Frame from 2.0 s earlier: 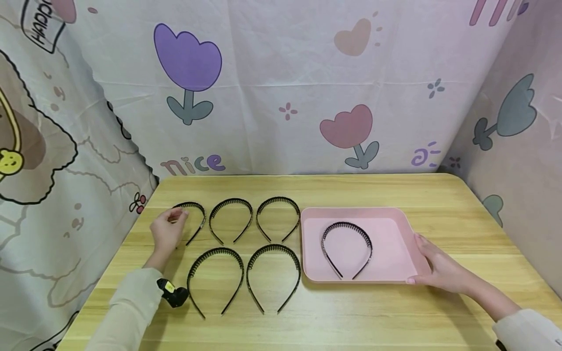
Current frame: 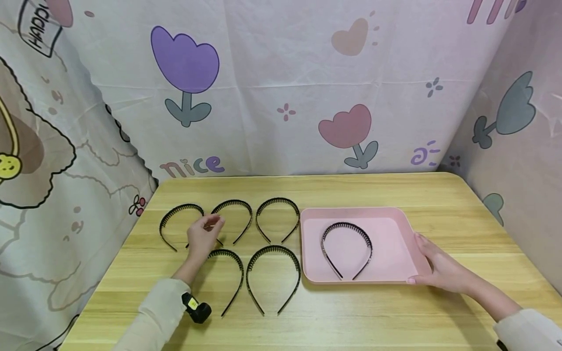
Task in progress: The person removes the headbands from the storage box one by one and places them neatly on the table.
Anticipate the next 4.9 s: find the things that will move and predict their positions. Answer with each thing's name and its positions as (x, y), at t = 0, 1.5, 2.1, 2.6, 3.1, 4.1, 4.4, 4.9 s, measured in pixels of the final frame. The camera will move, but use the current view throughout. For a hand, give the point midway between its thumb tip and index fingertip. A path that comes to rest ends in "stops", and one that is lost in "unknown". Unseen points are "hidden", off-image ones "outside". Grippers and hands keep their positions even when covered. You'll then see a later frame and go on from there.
left hand: (214, 218) (241, 225) (255, 223) (266, 223) (277, 222) (300, 218) (303, 216) (314, 210)

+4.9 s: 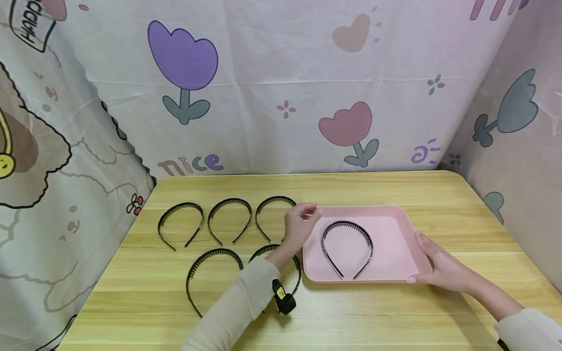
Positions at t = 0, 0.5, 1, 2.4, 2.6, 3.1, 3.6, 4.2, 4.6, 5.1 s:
black toothed headband: (347, 244) (347, 244) (347, 244) (348, 245) (348, 245) (348, 246) (347, 245) (346, 237) (338, 237) (323, 236)
left hand: (315, 210) (323, 210) (327, 223) (324, 234) (324, 235) (323, 236) (324, 234) (324, 224) (316, 223) (300, 223)

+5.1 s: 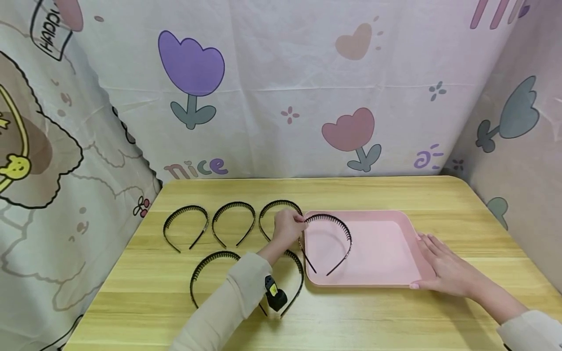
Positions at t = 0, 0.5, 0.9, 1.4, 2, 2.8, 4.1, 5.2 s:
black toothed headband: (326, 239) (309, 238) (298, 240) (284, 240) (271, 242) (251, 243) (223, 249) (197, 262)
left hand: (302, 226) (287, 227) (275, 229) (261, 230) (248, 232) (226, 234) (198, 240) (169, 255)

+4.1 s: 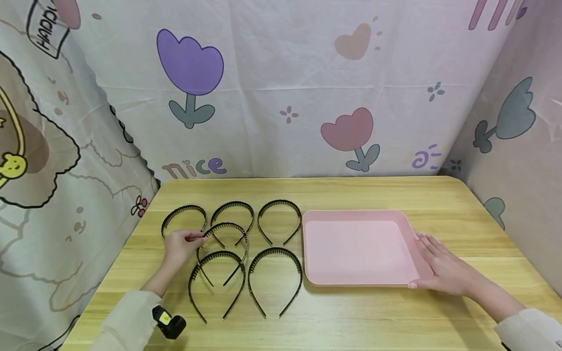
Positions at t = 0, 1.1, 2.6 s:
black toothed headband: (222, 249) (195, 262) (158, 278)
left hand: (196, 240) (167, 255) (125, 273)

